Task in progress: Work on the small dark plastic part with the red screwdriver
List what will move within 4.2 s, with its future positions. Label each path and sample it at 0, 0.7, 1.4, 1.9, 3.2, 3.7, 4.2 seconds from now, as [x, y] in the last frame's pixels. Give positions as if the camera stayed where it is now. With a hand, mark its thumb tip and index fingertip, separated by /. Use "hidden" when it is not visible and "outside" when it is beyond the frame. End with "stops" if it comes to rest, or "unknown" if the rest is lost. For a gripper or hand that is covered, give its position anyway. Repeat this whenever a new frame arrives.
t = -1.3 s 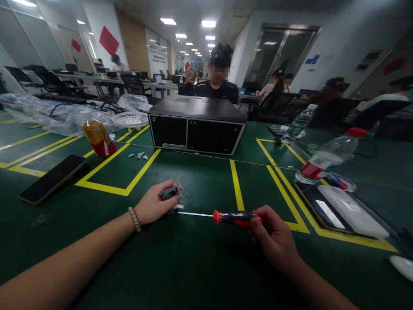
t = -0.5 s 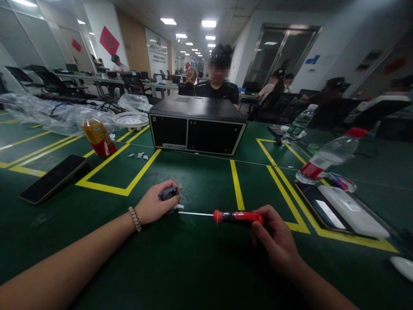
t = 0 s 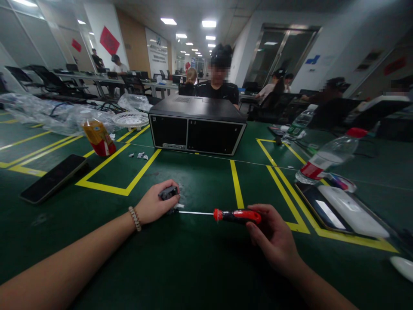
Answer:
right hand: [247, 221]/[247, 210] [248, 218]/[245, 211] [250, 220]/[249, 219] [248, 221]/[245, 206] [248, 217]/[245, 212] [247, 220]/[245, 205] [245, 221]/[244, 203]

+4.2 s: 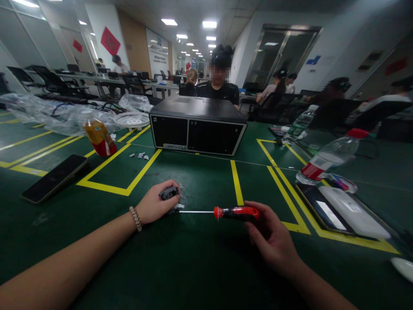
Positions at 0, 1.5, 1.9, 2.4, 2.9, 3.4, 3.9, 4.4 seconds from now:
right hand: [246, 222]/[244, 204] [247, 222]/[245, 202] [250, 218]/[244, 203] [249, 220]/[247, 203] [248, 219]/[248, 221] [247, 219]/[248, 212] [249, 218]/[247, 216] [247, 222]/[246, 203]

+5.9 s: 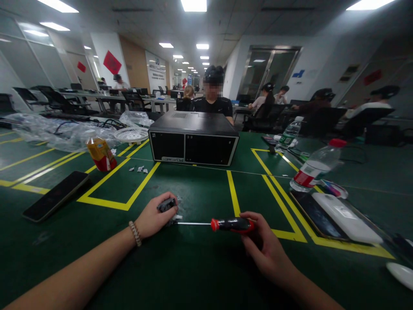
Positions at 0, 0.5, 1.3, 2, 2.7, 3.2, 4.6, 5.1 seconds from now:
right hand: [240, 233]/[239, 217] [239, 229]/[233, 224] [242, 230]/[240, 221] [244, 226]/[239, 222] [241, 226]/[234, 220] [241, 233]/[237, 219] [240, 231]/[240, 223] [241, 235]/[239, 222]

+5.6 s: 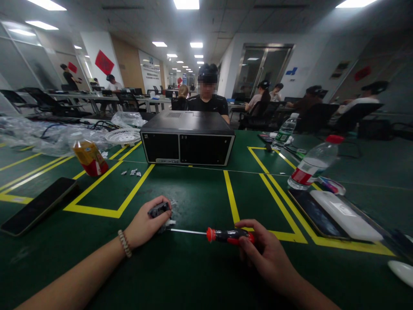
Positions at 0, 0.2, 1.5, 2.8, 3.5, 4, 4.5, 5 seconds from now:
right hand: [238, 234]/[235, 225] [238, 238]/[237, 226] [240, 240]/[237, 224] [242, 232]/[240, 246] [239, 241]/[238, 224] [240, 235]/[241, 245] [238, 235]/[235, 228] [242, 236]/[240, 218]

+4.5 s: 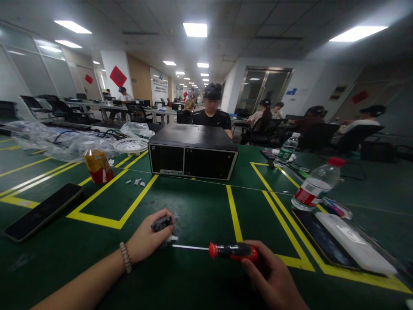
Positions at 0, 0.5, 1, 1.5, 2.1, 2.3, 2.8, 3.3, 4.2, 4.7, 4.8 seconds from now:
right hand: [240, 256]/[237, 248] [244, 257]/[242, 237] [246, 253]/[240, 242] [249, 252]/[247, 269] [244, 251]/[239, 240] [245, 254]/[240, 236] [248, 253]/[240, 234] [247, 252]/[240, 234] [248, 250]/[241, 256] [248, 252]/[245, 276] [248, 251]/[247, 276]

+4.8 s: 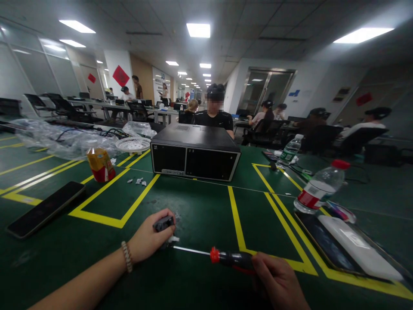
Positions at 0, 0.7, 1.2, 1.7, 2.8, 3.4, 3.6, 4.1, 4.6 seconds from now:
red and black screwdriver: [223, 257] [223, 250] [223, 248] [223, 250] [223, 249] [223, 247] [223, 252] [224, 255] [223, 249]
right hand: [251, 254]/[249, 279] [247, 254]/[242, 249] [247, 260]/[242, 236] [249, 254]/[240, 243] [248, 255]/[243, 245] [248, 256]/[244, 239] [251, 256]/[244, 255] [249, 259]/[245, 266] [248, 256]/[246, 240]

